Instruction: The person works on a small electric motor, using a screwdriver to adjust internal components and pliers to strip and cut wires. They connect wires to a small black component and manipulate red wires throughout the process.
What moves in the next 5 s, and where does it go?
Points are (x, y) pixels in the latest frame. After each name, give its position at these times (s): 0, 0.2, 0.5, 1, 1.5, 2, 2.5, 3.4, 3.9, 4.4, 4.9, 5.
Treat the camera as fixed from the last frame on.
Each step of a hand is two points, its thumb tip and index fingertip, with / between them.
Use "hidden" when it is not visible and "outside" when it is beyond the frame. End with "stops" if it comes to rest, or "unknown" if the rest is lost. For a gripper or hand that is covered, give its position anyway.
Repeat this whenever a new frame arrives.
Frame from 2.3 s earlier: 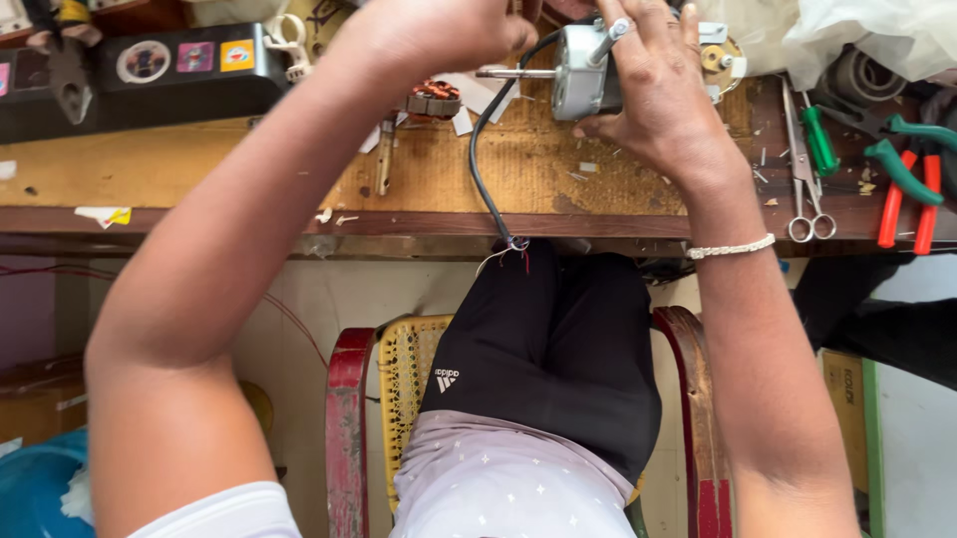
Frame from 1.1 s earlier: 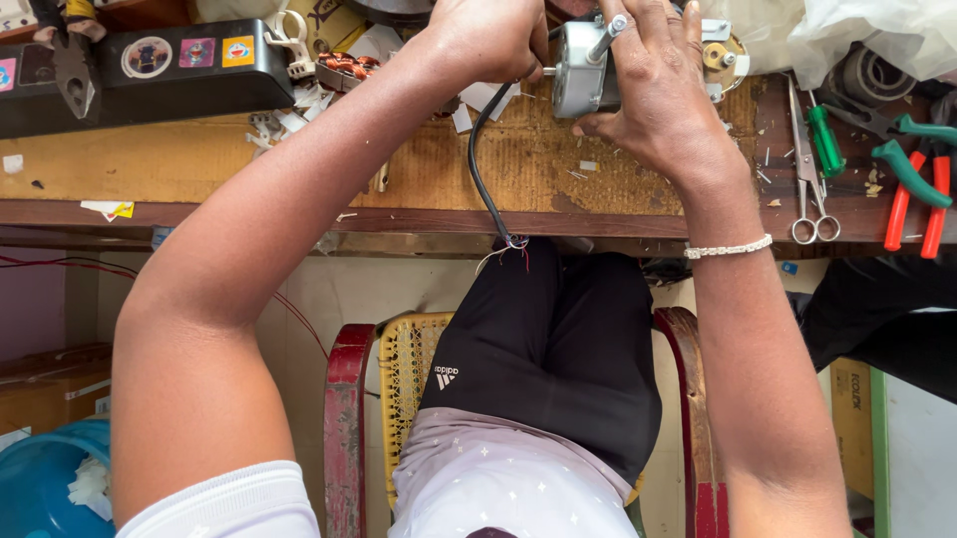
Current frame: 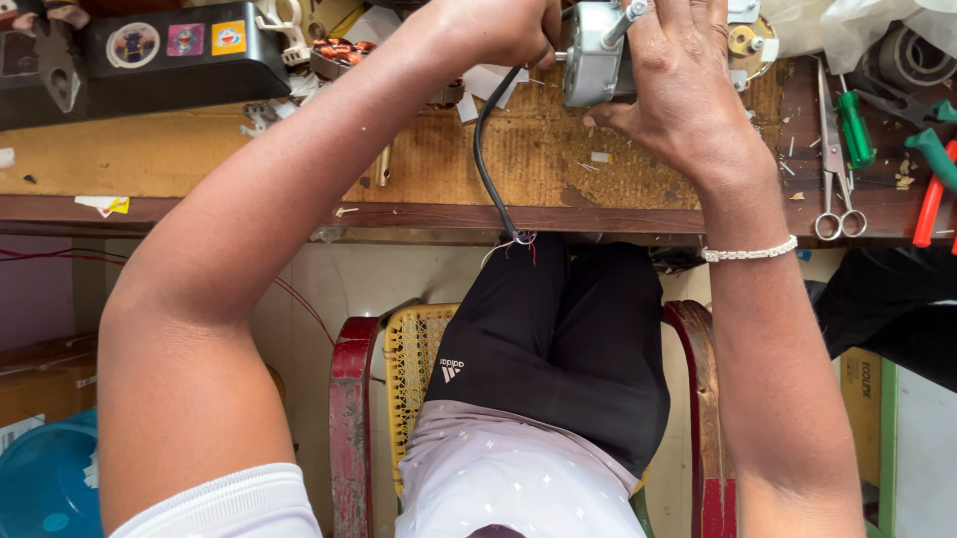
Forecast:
small silver electric motor with wires: (628, 52) (632, 57) (632, 56) (629, 58) (632, 53) (676, 56) (674, 103) (664, 120) (676, 111) (701, 98) (706, 165) (696, 161)
small black box capacitor: hidden hidden hidden hidden hidden hidden hidden hidden hidden (701, 188) (693, 216) (690, 226)
left hand: (548, 60)/(550, 44) (551, 70)/(560, 42) (551, 68)/(549, 46) (546, 60)/(567, 43) (542, 51)/(556, 33) (625, 35)/(640, 1) (612, 142)/(639, 119) (564, 86)/(575, 55) (692, 223)/(714, 193) (650, 160)/(648, 157) (686, 213)/(720, 165) (658, 215)/(713, 166)
right hand: (590, 121)/outside (595, 129)/outside (590, 122)/outside (594, 121)/(618, 1) (592, 118)/outside (738, 65)/(780, 12) (788, 127)/(742, 95) (641, 247)/(673, 233) (671, 251)/(683, 242) (746, 301)/(748, 295) (719, 324)/(723, 320) (720, 329)/(722, 325)

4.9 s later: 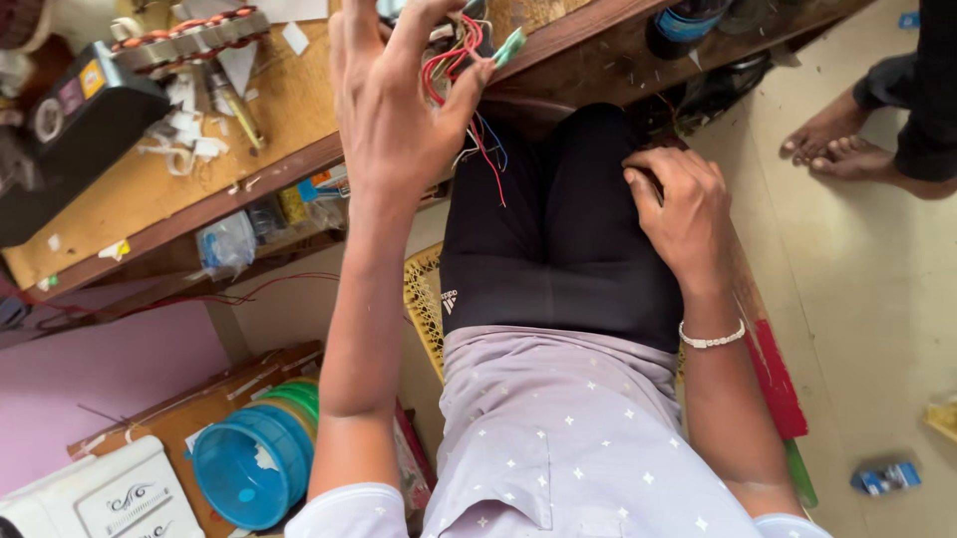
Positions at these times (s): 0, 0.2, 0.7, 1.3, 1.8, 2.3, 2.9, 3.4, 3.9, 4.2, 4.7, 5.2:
small silver electric motor with wires: (434, 15) (431, 16) (415, 34) (410, 39) (401, 7) (413, 9) outside outside outside outside outside outside
green-handled screwdriver: outside outside outside outside outside outside outside outside outside (558, 115) (555, 78) (535, 52)
small black box capacitor: (471, 73) (474, 84) (469, 68) (458, 75) (468, 86) (472, 46) (486, 41) (473, 49) (488, 47) (483, 34) (477, 22) (488, 22)
left hand: (467, 73)/(431, 8) (450, 88)/(432, 12) (443, 59)/(372, 7) (430, 64)/(385, 35) (451, 76)/(394, 64) (466, 42)/outside (453, 50)/outside (465, 65)/outside (475, 57)/outside (456, 50)/outside (451, 45)/outside (458, 45)/outside
right hand: (634, 175)/(639, 170) (635, 180)/(637, 175) (542, 156)/(545, 130) (489, 69)/(484, 32) (476, 72)/(476, 31) (496, 25)/outside outside outside outside (560, 145)/(555, 113) (551, 93)/(550, 77) (534, 54)/(535, 64)

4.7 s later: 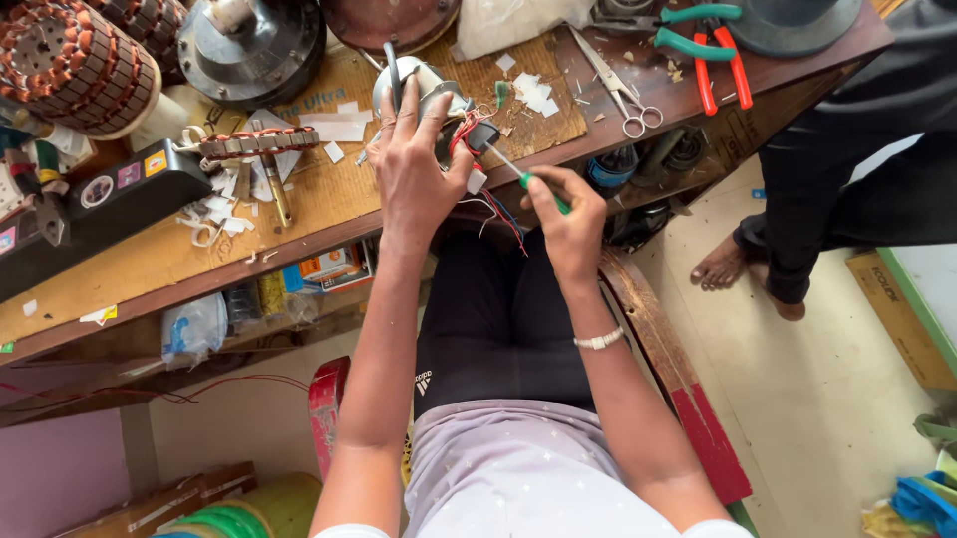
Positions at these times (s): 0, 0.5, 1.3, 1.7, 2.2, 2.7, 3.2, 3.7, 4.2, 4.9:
small silver electric motor with wires: (419, 102) (426, 106) (419, 116) (412, 115) (423, 125) (428, 133) (420, 123) (417, 118) stops
green-handled screwdriver: (529, 182) (514, 165) (496, 169) (509, 172) (509, 166) (507, 155) (507, 167) (491, 158) (507, 162) (515, 167)
left hand: (461, 151)/(445, 96) (465, 152)/(450, 96) (462, 159)/(445, 106) (464, 158)/(443, 104) (462, 151)/(446, 109) (464, 148)/(447, 122) (461, 153)/(440, 105) stops
right hand: (533, 183)/(531, 174) (521, 159)/(518, 168) (507, 156)/(505, 169) (522, 160)/(505, 167) (520, 153)/(516, 183) (511, 140)/(504, 161) (508, 145)/(505, 170) (487, 159)/(493, 144) (494, 151)/(501, 143) (494, 156)/(509, 154)

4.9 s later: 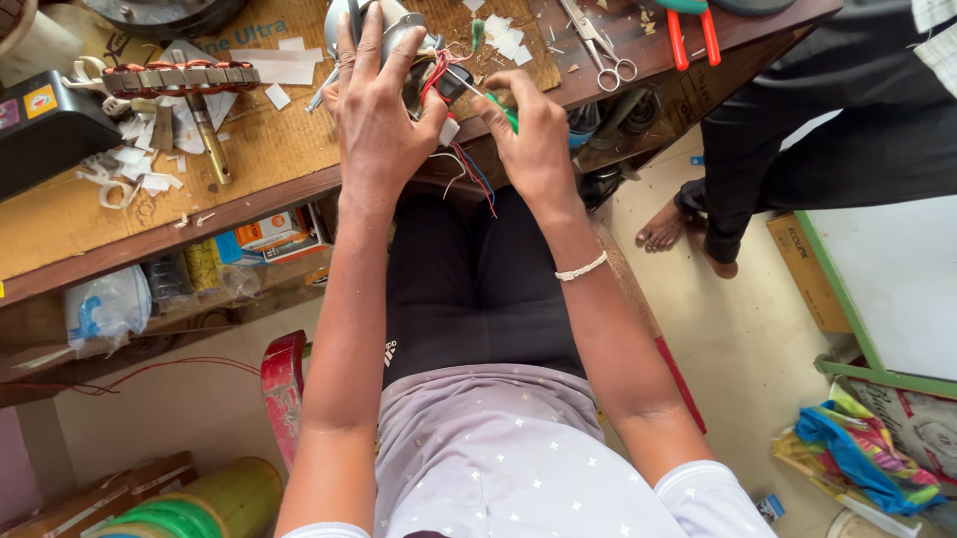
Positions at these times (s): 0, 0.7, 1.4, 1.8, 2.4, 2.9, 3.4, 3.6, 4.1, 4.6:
small silver electric motor with wires: (381, 42) (381, 35) (378, 35) (382, 34) (377, 10) (372, 29) (376, 43) (377, 37) (394, 19) (386, 39)
green-handled screwdriver: (501, 109) (493, 99) (488, 95) (491, 102) (496, 92) (486, 91) (497, 104) (488, 113) (513, 104) (488, 133)
left hand: (435, 95)/(416, 28) (435, 94)/(416, 26) (434, 92)/(415, 23) (445, 87)/(418, 33) (444, 56)/(424, 23) (433, 48)/outside (450, 90)/(443, 60) (443, 79)/(452, 61) (458, 68)/(475, 26) (383, 100)/(380, 78)
right hand: (476, 96)/(491, 94) (476, 90)/(492, 89) (484, 77)/(497, 95) (466, 97)/(488, 80) (476, 97)/(498, 75) (479, 76)/(499, 99) (483, 96)/(500, 90) (496, 92)/(495, 117) (481, 104)/(514, 92) (494, 113)/(495, 118)

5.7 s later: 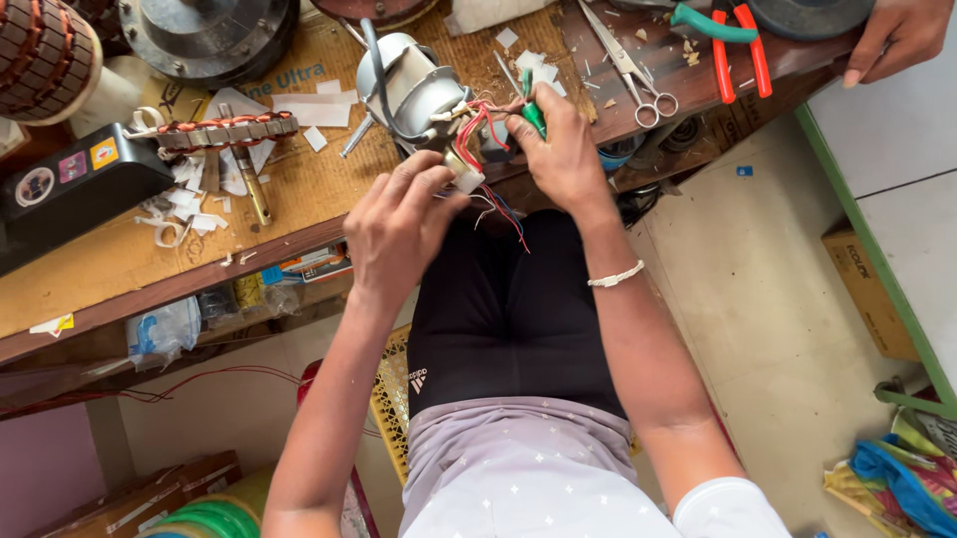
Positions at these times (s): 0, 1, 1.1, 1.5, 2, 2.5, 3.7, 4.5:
small silver electric motor with wires: (414, 97) (418, 67) (418, 67) (418, 67) (418, 67) (418, 67) (418, 67) (425, 95)
green-handled screwdriver: (532, 114) (537, 56) (541, 54) (560, 64) (559, 72) (560, 89) (573, 70) (542, 153)
small black box capacitor: (498, 142) (527, 101) (526, 105) (563, 115) (566, 121) (558, 142) (539, 109) (500, 178)
left hand: (457, 194)/(448, 171) (501, 258)/(509, 229) (516, 221)/(512, 171) (545, 163)/(529, 130) (549, 145)/(551, 136) (538, 148)/(542, 147) (503, 185)/(516, 173) (438, 164)/(472, 114)
right hand: (511, 116)/(525, 110) (520, 61)/(527, 44) (525, 63)/(530, 50) (543, 94)/(537, 80) (540, 103)/(530, 89) (535, 107)/(540, 84) (560, 81)/(564, 69) (514, 146)/(525, 158)

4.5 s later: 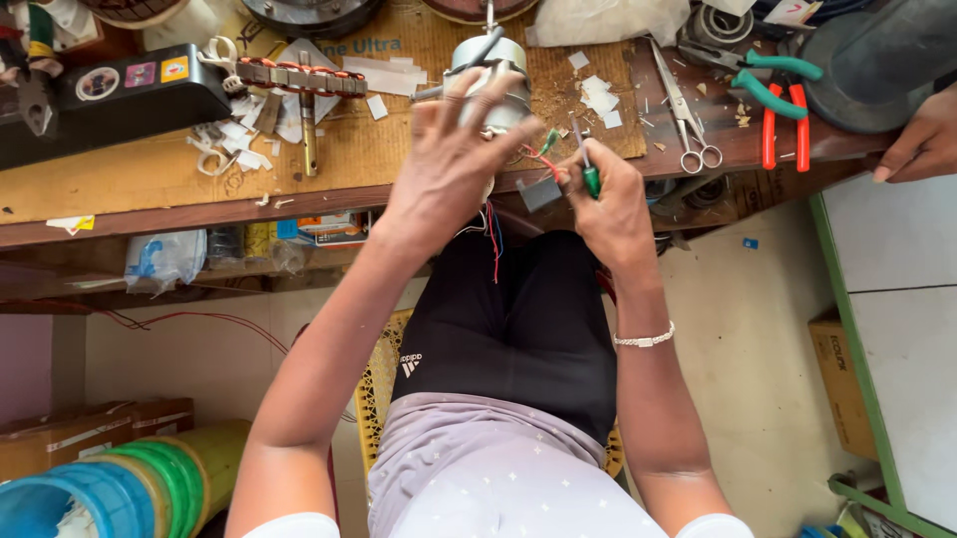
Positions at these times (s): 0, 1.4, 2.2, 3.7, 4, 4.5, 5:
green-handled screwdriver: (591, 176) (699, 107) (667, 96) stops
steel scissors: (682, 112) (682, 112) (682, 112) (687, 70) (713, 124) (547, 214) (526, 203)
small black box capacitor: (540, 191) (494, 175) (477, 161) hidden hidden (486, 176) (485, 175)
left hand: (482, 164)/(530, 122) (485, 121)/(473, 112) (470, 99)/(452, 97) (502, 173)/(480, 159) (485, 157)/(468, 133) (483, 148)/(479, 126) (476, 153)/(464, 122)
right hand: (563, 163)/(571, 177) (683, 115)/(691, 76) (696, 100)/(695, 91) (705, 85)/(720, 73) (722, 148)/(732, 131) (551, 235)/(550, 214) (529, 223)/(530, 195)

